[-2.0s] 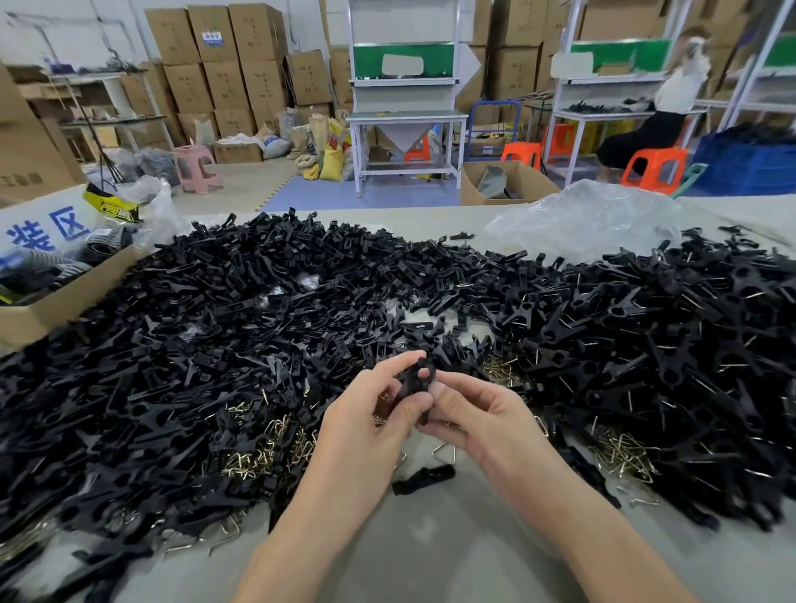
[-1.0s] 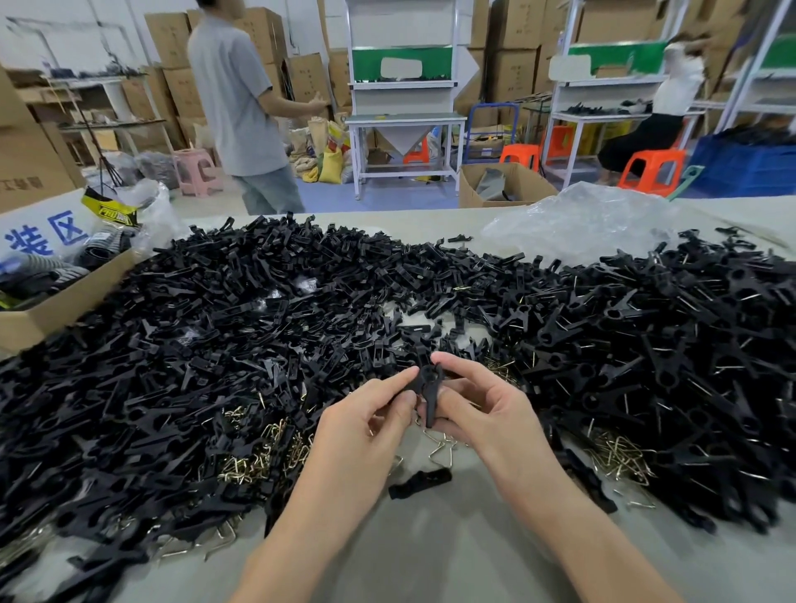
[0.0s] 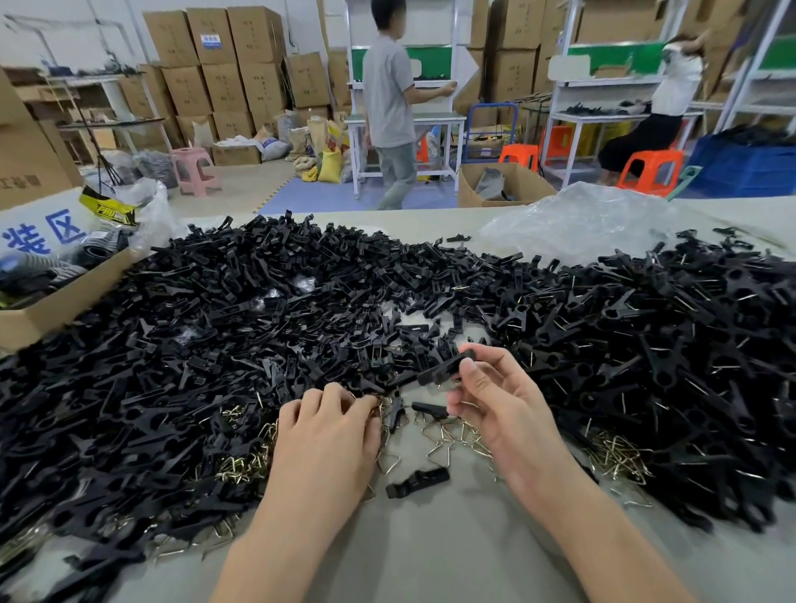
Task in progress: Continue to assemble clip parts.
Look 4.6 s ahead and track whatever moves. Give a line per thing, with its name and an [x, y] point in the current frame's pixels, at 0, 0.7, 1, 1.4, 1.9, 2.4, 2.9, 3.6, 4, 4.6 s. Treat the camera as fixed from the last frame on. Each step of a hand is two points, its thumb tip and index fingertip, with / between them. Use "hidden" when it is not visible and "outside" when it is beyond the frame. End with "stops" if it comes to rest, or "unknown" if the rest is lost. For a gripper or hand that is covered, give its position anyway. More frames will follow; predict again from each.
black plastic clip half: [450, 369] [444, 376] [439, 384] [433, 388] [450, 375] [437, 379] [434, 377] [431, 379] [430, 386] [405, 432]
black plastic clip half: [438, 369] [426, 370] [423, 378] [416, 384] [433, 365] [428, 367] [422, 363] [419, 365] [412, 373] [370, 409]
brass wire spring: hidden hidden hidden [390, 380] [400, 377] [409, 373] [409, 374] [405, 375] [409, 381] hidden
left hand: [372, 434]/[367, 419] [380, 387]/[386, 390] [389, 398]/[388, 402] [379, 377]/[389, 390] [391, 388]/[398, 396] [409, 385]/[418, 395] [409, 386]/[422, 395] [410, 386]/[411, 394] [421, 392]/[438, 399] [409, 378]/[431, 443]
right hand: [460, 369]/[458, 356] [449, 373]/[446, 351] [442, 379]/[436, 360] [435, 385]/[424, 366] [452, 371]/[440, 349] [449, 380]/[440, 353] [446, 381]/[440, 356] [441, 381]/[445, 362] [435, 386]/[431, 366] [399, 414]/[382, 392]

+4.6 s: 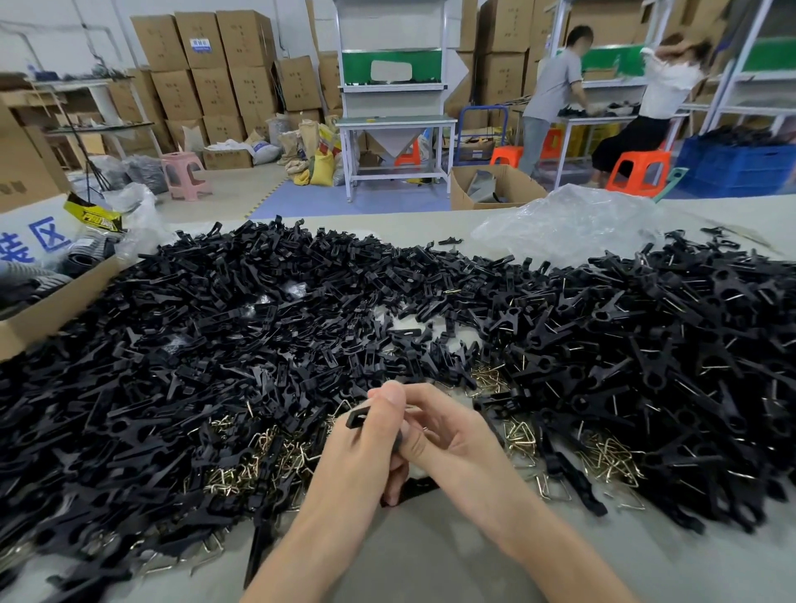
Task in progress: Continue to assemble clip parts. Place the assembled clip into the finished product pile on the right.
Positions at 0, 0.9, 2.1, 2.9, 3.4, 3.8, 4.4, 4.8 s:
black plastic clip half: [396, 440] [412, 426] hidden hidden hidden hidden hidden hidden
black plastic clip half: hidden hidden hidden [421, 374] [422, 386] [417, 399] [414, 408] [414, 408]
left hand: [398, 387]/[422, 451] [398, 389]/[450, 430] [348, 410]/[345, 404] [385, 391]/[377, 410] [398, 401]/[394, 391] [378, 384]/[396, 356] [397, 399]/[403, 381] [390, 386]/[404, 370]
right hand: [389, 422]/[372, 399] [403, 427]/[389, 406] [419, 419]/[402, 404] [418, 383]/[411, 357] [418, 394]/[409, 360] [417, 393]/[408, 361] [406, 401]/[419, 348] [412, 399]/[414, 373]

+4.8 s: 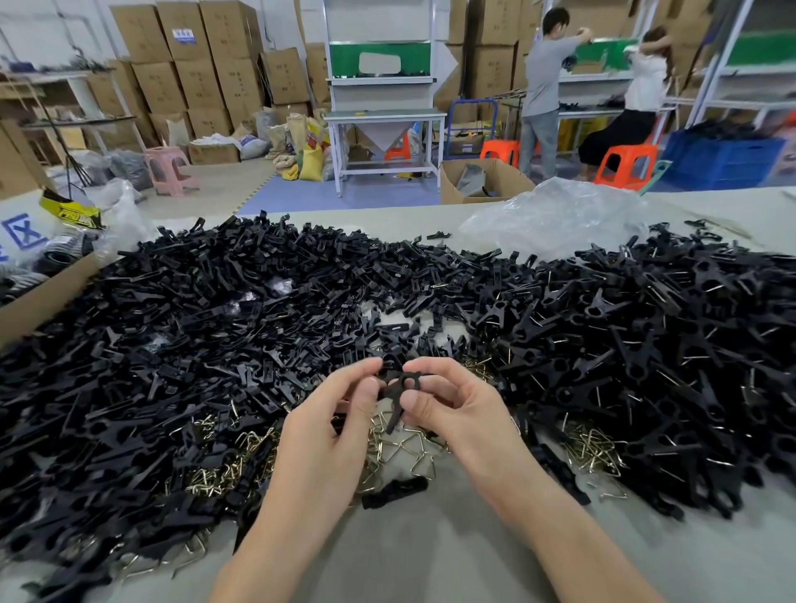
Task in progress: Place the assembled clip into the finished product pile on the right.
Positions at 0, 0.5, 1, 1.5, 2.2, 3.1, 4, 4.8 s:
black plastic clip half: [398, 404] [431, 373] [428, 374] [410, 388] [402, 386] [408, 384] [411, 389] [388, 409]
black plastic clip half: [388, 387] [421, 362] [415, 361] [398, 374] [392, 371] [397, 367] [400, 372] hidden
brass wire spring: hidden hidden hidden [381, 397] [372, 378] [384, 379] [392, 384] hidden
left hand: [373, 383]/[387, 367] [391, 465]/[380, 450] [370, 394]/[389, 387] [367, 384]/[389, 380] [373, 372]/[383, 395] [381, 385]/[402, 377] [403, 392]/[418, 387] [380, 381]/[409, 444]
right hand: [397, 396]/[398, 369] [433, 368]/[444, 352] [430, 367]/[436, 351] [419, 386]/[418, 364] [413, 393]/[421, 370] [420, 386]/[422, 366] [412, 393]/[418, 374] [384, 402]/[361, 410]

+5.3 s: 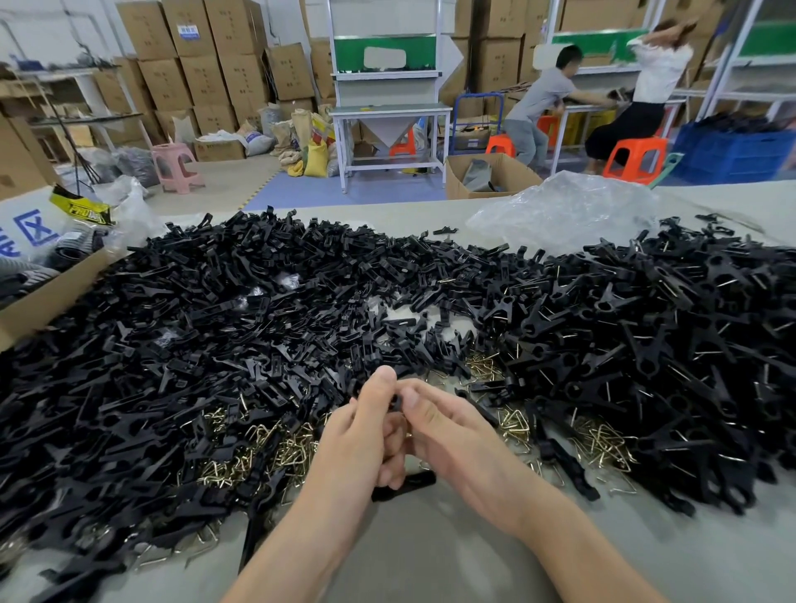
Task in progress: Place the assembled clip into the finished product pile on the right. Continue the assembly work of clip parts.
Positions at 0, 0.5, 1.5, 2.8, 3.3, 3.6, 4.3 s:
black plastic clip half: [396, 403] [480, 319] hidden hidden hidden hidden hidden
black plastic clip half: hidden hidden hidden [287, 344] [274, 355] [279, 359] [291, 368]
left hand: [394, 373]/[396, 434] [400, 377]/[431, 440] [371, 371]/[335, 306] [318, 345]/[296, 329] [291, 357]/[283, 320] [398, 400]/[392, 346] [311, 372]/[273, 308]
right hand: [393, 389]/[363, 406] [455, 334]/[445, 321] [436, 376]/[415, 361] [435, 396]/[413, 382] [436, 392]/[414, 377] [407, 384]/[379, 364] [408, 401]/[397, 372]

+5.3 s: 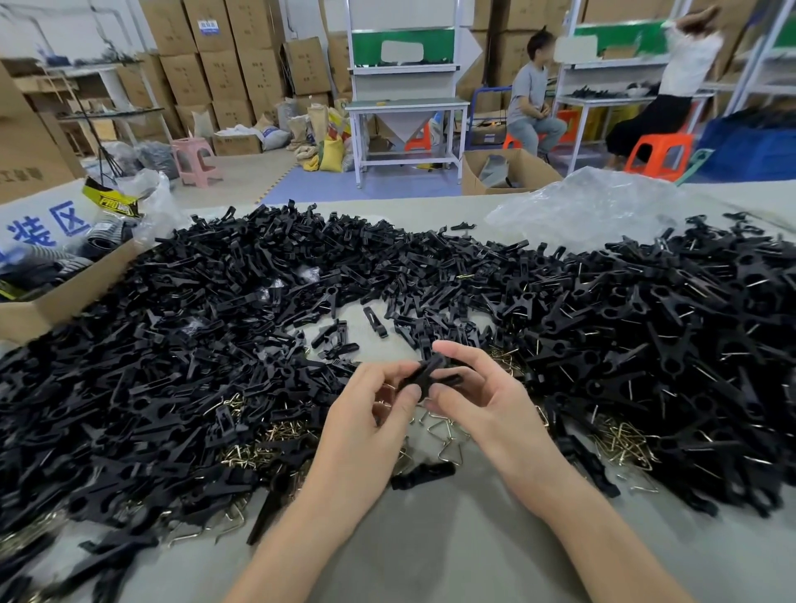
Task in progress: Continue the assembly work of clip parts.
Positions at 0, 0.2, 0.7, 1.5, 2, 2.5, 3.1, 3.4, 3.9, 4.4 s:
black plastic clip half: [420, 373] [424, 369] [433, 367] [471, 340] [441, 356] [420, 376] [412, 382] [409, 382] [411, 382] [395, 397]
black plastic clip half: [443, 380] [444, 380] [447, 377] [466, 352] [442, 368] [424, 395] [417, 401] [414, 402] [418, 400] [410, 432]
brass wire spring: hidden hidden hidden hidden [391, 369] [397, 382] [399, 393] [398, 395] [405, 393] hidden
left hand: [413, 386]/[423, 369] [415, 389]/[421, 382] [428, 399]/[435, 376] [406, 420]/[408, 407] [380, 374]/[390, 371] [363, 404]/[389, 362] [389, 377]/[383, 351] [385, 380]/[383, 354] [396, 384]/[392, 364] [424, 407]/[434, 378]
right hand: [429, 389]/[431, 346] [429, 387]/[429, 346] [436, 384]/[428, 350] [455, 364]/[456, 353] [434, 379]/[446, 357] [425, 398]/[424, 373] [416, 405]/[414, 378] [417, 409]/[410, 381] [420, 407]/[417, 377] [402, 424]/[396, 394]

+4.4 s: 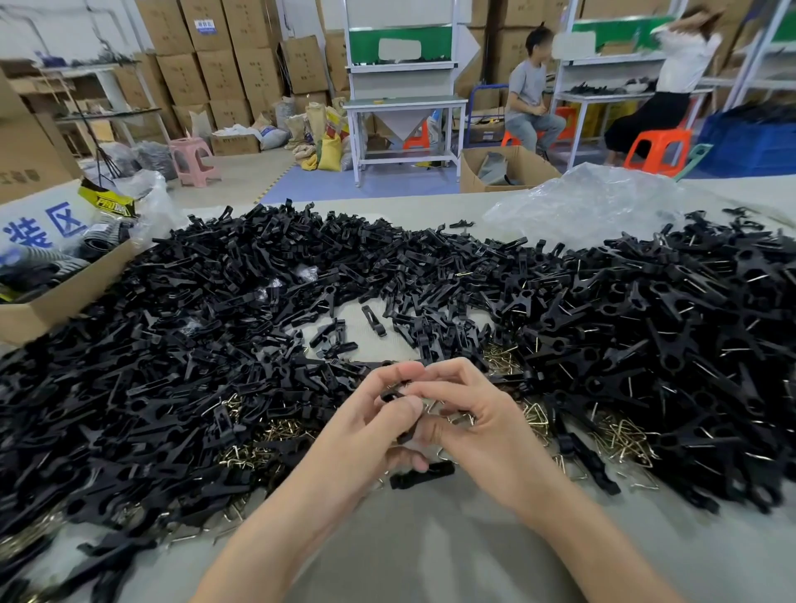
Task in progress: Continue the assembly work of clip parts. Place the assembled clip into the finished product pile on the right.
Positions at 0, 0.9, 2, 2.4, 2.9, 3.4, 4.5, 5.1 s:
black plastic clip half: [393, 397] [372, 405] hidden hidden hidden hidden hidden hidden
black plastic clip half: [408, 431] [394, 439] hidden hidden hidden hidden hidden hidden
black plastic clip half: [422, 474] [422, 474] [422, 474] hidden hidden hidden [439, 379] [432, 384]
black plastic clip half: hidden hidden hidden hidden [307, 379] [385, 423] hidden [402, 372]
left hand: [421, 406]/[432, 376] [410, 390]/[416, 412] [427, 410]/[424, 386] [343, 395]/[308, 374] [320, 363]/[306, 355] [369, 463]/[398, 380] [371, 372]/[385, 343] [407, 385]/[411, 375]
right hand: [400, 423]/[393, 393] [418, 403]/[404, 361] [543, 326]/[525, 311] [381, 470]/[372, 422] [415, 422]/[391, 418] [378, 443]/[383, 387] [434, 385]/[432, 341] [428, 393]/[425, 351]

